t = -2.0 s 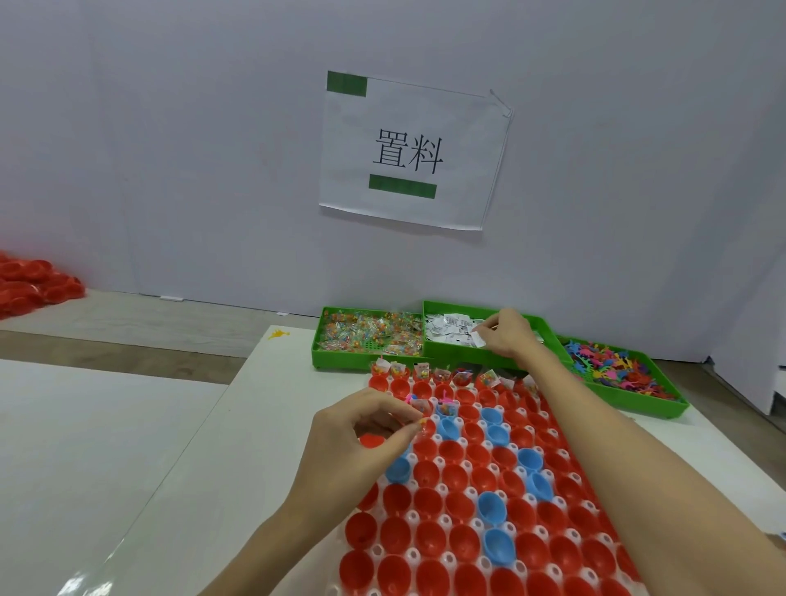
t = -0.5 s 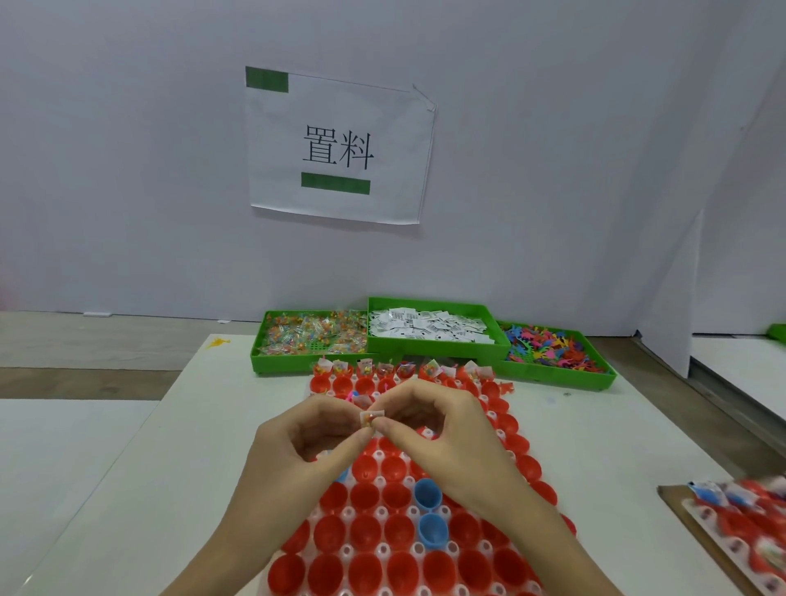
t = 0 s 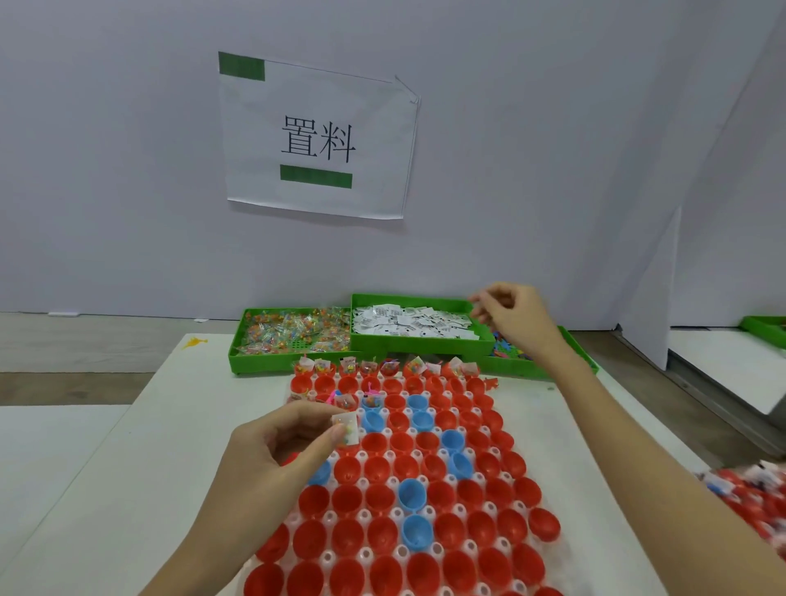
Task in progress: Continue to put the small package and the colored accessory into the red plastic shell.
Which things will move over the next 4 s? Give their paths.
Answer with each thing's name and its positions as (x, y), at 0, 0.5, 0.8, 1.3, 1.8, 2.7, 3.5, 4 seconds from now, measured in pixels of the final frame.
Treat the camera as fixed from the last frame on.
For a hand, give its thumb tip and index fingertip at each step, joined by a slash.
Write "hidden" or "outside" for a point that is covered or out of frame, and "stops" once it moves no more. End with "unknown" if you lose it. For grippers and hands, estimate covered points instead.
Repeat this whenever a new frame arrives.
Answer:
clear packet of colorful bits: (352, 428) (353, 433) (353, 436) (373, 456) (376, 452) (447, 401) (390, 401) (390, 401)
small white package: (346, 428) (337, 431) (344, 433) (364, 446) (400, 426) (448, 398) hidden hidden
purple plastic accessory: hidden hidden hidden (378, 435) (378, 441) (454, 394) hidden hidden
left hand: (344, 434)/(349, 412) (345, 432)/(341, 427) (351, 437)/(348, 424) (369, 460)/(364, 437) (365, 460)/(369, 439) (414, 426)/(421, 412) (405, 438)/(416, 425) (407, 439)/(416, 423)
right hand: (481, 300)/(473, 309) (523, 355)/(536, 351) (506, 326)/(505, 326) (377, 443)/(367, 436) (371, 462)/(367, 441) (446, 408)/(445, 398) (394, 402)/(389, 397) (391, 403)/(391, 394)

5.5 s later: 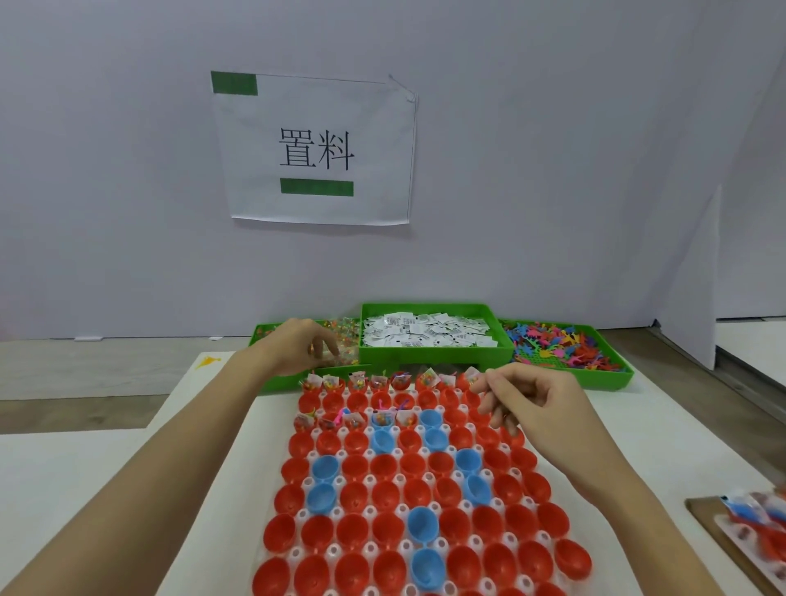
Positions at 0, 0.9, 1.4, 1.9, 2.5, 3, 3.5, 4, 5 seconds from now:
clear packet of colorful bits: hidden (292, 389) (302, 420) (308, 430) (339, 423) (350, 442) (361, 461) (368, 464) hidden
small white package: hidden hidden hidden hidden (392, 408) (363, 461) (354, 449) (358, 454) (375, 469)
left hand: (321, 357)/(336, 353) (295, 404)/(292, 384) (316, 428)/(305, 417) (322, 434)/(316, 431) (339, 435)/(337, 416) (362, 459)/(369, 436) (348, 450)/(356, 440) (353, 454)/(359, 448) (371, 469)/(375, 457)
right hand: (488, 372)/(473, 388) (486, 374)/(470, 395) (456, 324)/(448, 324) (448, 329)/(449, 336) (393, 402)/(395, 410) (364, 444)/(375, 457) (532, 347)/(526, 347) (521, 353)/(526, 357) (389, 443)/(389, 439)

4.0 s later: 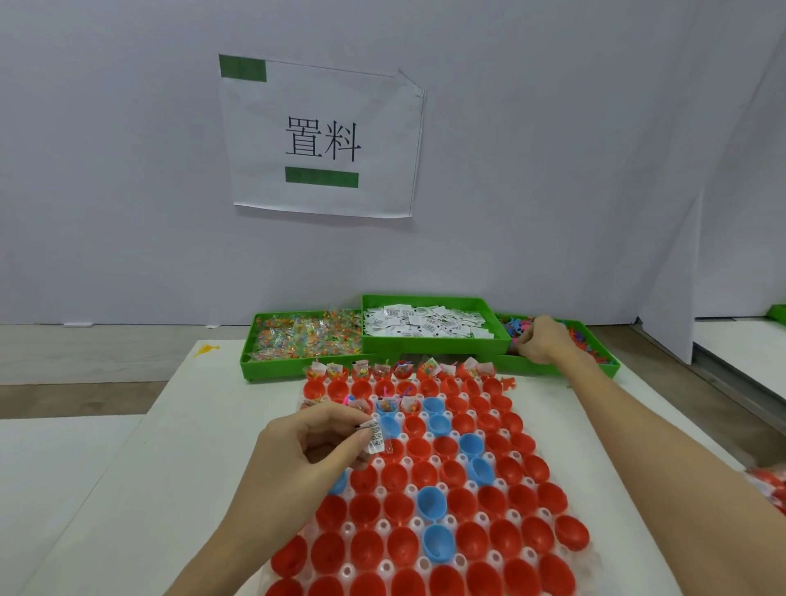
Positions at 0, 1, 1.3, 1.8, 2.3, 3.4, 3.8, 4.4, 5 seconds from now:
clear packet of colorful bits: (383, 445) hidden hidden hidden hidden (427, 389) (425, 382) (423, 377) (424, 376)
small white package: (373, 435) (392, 449) (390, 448) (445, 416) (436, 389) (420, 376) stops
pink plastic accessory: hidden (409, 435) (401, 438) (453, 406) (442, 378) (436, 379) (426, 372) (432, 370) (433, 367)
left hand: (367, 436)/(374, 429) (387, 449)/(392, 437) (388, 450)/(383, 430) (410, 458)/(421, 435) (458, 438)/(455, 405) (420, 375)/(417, 379) (423, 374)/(416, 377) (422, 367)/(417, 367) (439, 376)/(431, 368)
right hand: (515, 346)/(520, 350) (404, 424)/(404, 421) (400, 431)/(394, 429) (450, 415)/(449, 405) (440, 381)/(440, 377) (438, 380)/(432, 370) (434, 378)/(426, 363) (434, 378)/(428, 363) (434, 370)/(428, 355)

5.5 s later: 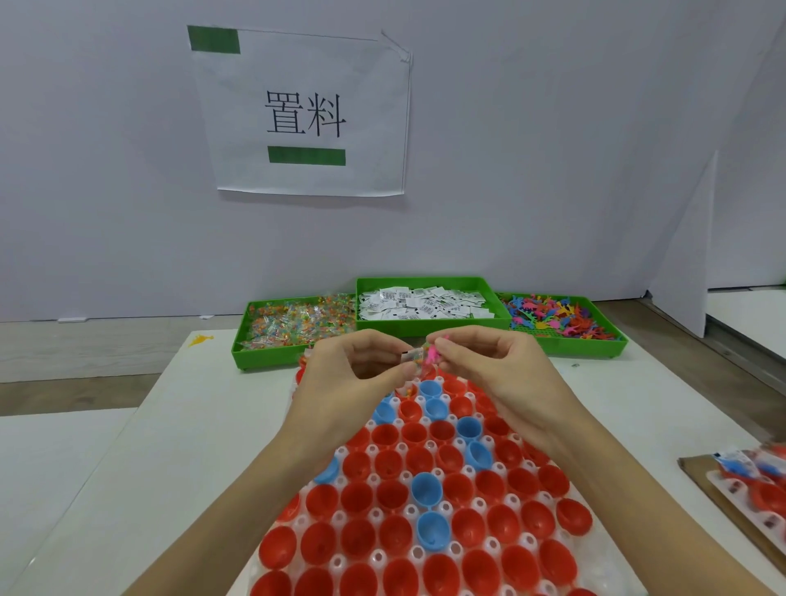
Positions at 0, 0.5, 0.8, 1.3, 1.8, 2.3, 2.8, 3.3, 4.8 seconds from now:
clear packet of colorful bits: (415, 358) (426, 358) (441, 363) (427, 388) stops
small white package: (411, 355) (426, 354) (442, 360) hidden hidden hidden hidden hidden hidden
clear packet of colorful bits: hidden hidden hidden hidden hidden hidden hidden (296, 318) (307, 385)
left hand: (419, 368)/(414, 353) (426, 368)/(420, 353) (422, 379)/(430, 364) (432, 433)/(445, 407) (433, 448)/(448, 405) (437, 438)/(453, 407) (321, 317)/(327, 314) (292, 318)/(293, 315) (297, 399)/(306, 361)
right hand: (436, 343)/(430, 337) (425, 366)/(421, 353) (444, 361)/(443, 353) (425, 383)/(419, 379) (426, 387)/(424, 378) (446, 349)/(441, 351) (463, 363)/(455, 376) (463, 367)/(456, 380) (387, 315)/(409, 311)

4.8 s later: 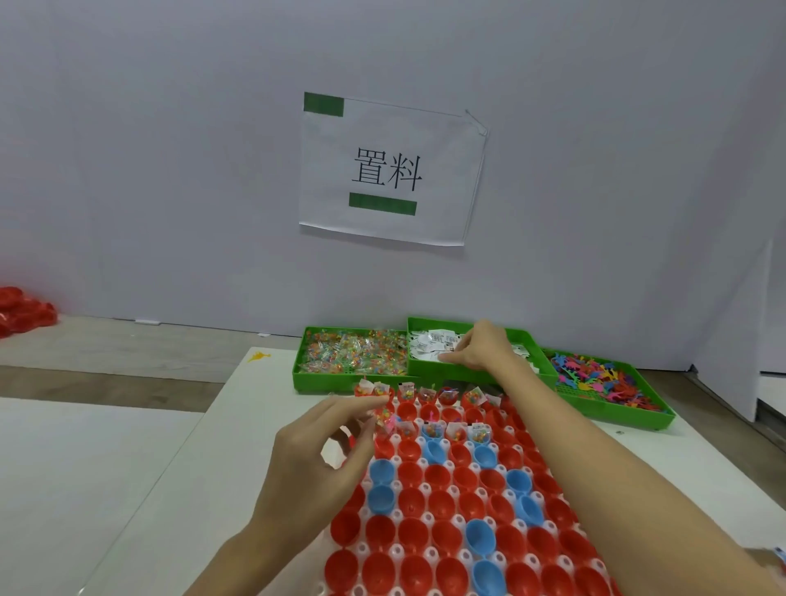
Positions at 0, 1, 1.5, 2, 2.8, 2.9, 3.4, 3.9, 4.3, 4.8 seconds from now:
clear packet of colorful bits: (383, 417) (391, 422) (418, 445) (409, 439) hidden hidden hidden hidden (408, 444) hidden
small white package: hidden (464, 354) (422, 446) (416, 451) (412, 451) (412, 451) (412, 454) (413, 458) (413, 457) (426, 467)
blue plastic accessory: hidden hidden hidden hidden hidden hidden hidden hidden (575, 365) (444, 459)
left hand: (373, 428)/(385, 394) (390, 437)/(394, 404) (413, 450)/(426, 427) (409, 451)/(413, 417) (407, 453)/(419, 427) (406, 455)/(420, 428) (406, 455)/(419, 427) (409, 458)/(421, 434) (408, 458)/(414, 434) (421, 467)/(425, 457)
right hand: (437, 357)/(457, 356) (457, 351)/(461, 351) (421, 445)/(430, 435) (536, 355)/(527, 350) (569, 384)/(556, 377) (563, 384)/(557, 378) (553, 385)/(551, 373) (577, 366)/(583, 365) (581, 359)/(583, 362) (448, 464)/(441, 442)

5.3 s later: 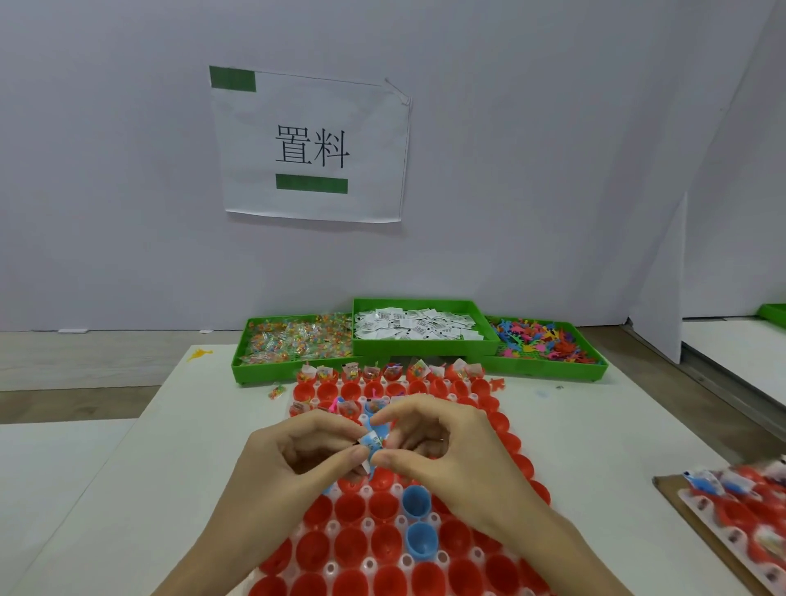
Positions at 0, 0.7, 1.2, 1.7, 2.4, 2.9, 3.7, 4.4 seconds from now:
small white package: (370, 442) (470, 380) (442, 393) (442, 394) (446, 405) (443, 405) hidden hidden
blue plastic accessory: (375, 436) (469, 382) (448, 391) (443, 392) (446, 408) (443, 409) (440, 403) (439, 403)
left hand: (366, 453)/(366, 430) (460, 462)/(460, 416) (469, 477)/(458, 425) (468, 481)/(458, 426) (467, 483)/(459, 424) (467, 483)/(459, 424) (465, 484)/(460, 424) (461, 467)/(458, 419)
right hand: (375, 456)/(375, 424) (465, 387)/(469, 378) (440, 398)/(444, 391) (435, 400)/(438, 393) (442, 392)/(439, 393) (444, 398)/(444, 394) (441, 392)/(437, 395) (442, 401)/(435, 392)

